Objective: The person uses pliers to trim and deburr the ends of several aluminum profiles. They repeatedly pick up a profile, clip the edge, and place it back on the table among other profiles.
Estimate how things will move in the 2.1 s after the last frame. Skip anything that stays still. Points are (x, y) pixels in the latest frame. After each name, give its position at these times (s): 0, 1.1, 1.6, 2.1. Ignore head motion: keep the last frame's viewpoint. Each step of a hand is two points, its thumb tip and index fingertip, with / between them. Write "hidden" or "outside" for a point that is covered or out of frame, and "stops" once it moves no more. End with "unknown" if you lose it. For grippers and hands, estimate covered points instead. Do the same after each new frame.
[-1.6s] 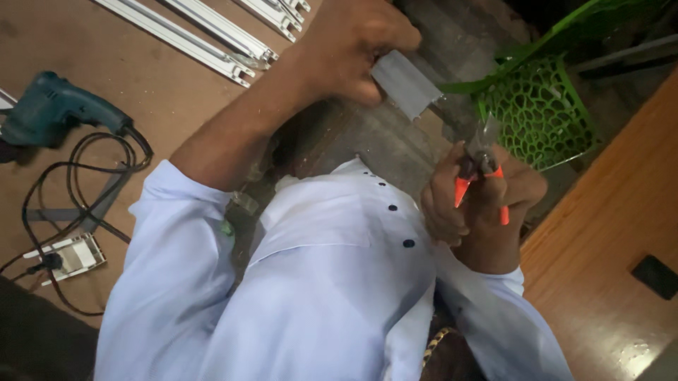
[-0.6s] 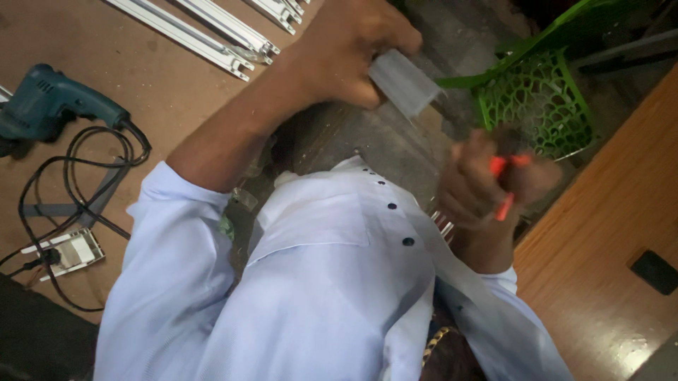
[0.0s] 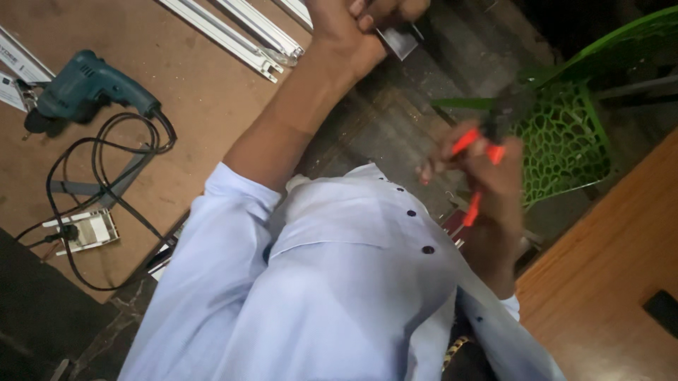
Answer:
orange-handled cutting pliers: (487, 143) (459, 95) (267, 114) (212, 88)
short grey metal channel: (397, 37) (332, 72) (188, 158) (167, 120)
left hand: outside/(345, 7) (271, 6)/(287, 45) (172, 152)/(189, 149) (168, 113)/(173, 114)
right hand: (478, 147)/(447, 160) (429, 88)/(452, 74) (273, 126)/(272, 101) (201, 102)/(201, 67)

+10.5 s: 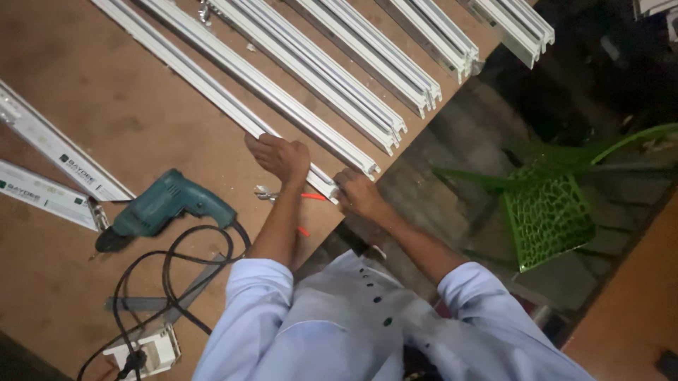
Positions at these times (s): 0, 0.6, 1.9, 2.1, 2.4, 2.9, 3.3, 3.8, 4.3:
long white profile: (207, 87) (249, 111) (267, 121) (265, 123) (257, 116) (218, 100) (202, 93) stops
left hand: (288, 135)/(255, 130) (294, 132)/(271, 130) (295, 133)/(269, 129) (314, 144)/(283, 138) (320, 146)/(283, 139) (303, 154)/(277, 152) (267, 188)/(255, 198) (290, 164)/(272, 168) (256, 198)/(245, 204)
right hand: (335, 194)/(333, 179) (340, 186)/(342, 176) (342, 183)/(346, 181) (359, 188)/(361, 184) (426, 184)/(431, 184) (489, 83)/(493, 82) (481, 38)/(479, 31) (488, 67)/(487, 63) (446, 92)/(444, 88)

